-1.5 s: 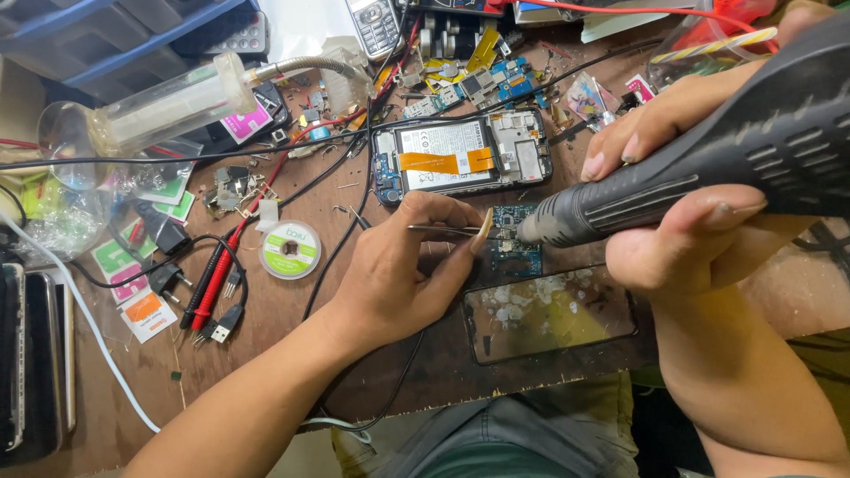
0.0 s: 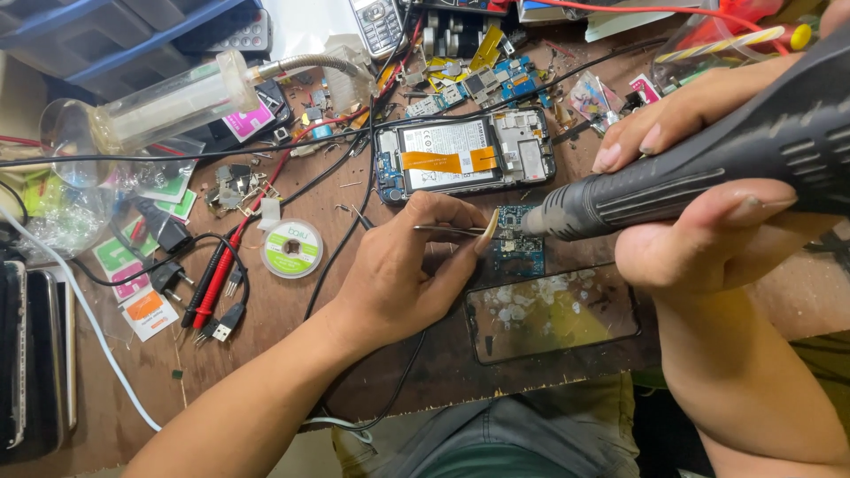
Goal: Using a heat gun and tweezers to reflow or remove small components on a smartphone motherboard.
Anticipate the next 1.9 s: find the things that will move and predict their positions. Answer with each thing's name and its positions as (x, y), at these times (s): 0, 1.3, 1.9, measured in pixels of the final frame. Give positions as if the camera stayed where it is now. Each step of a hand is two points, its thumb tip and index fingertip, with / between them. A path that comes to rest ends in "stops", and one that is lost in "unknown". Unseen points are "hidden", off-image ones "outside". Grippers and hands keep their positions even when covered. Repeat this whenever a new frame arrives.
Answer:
right hand: (717, 199)/(718, 122) (743, 182)/(700, 117) (750, 205)/(744, 171)

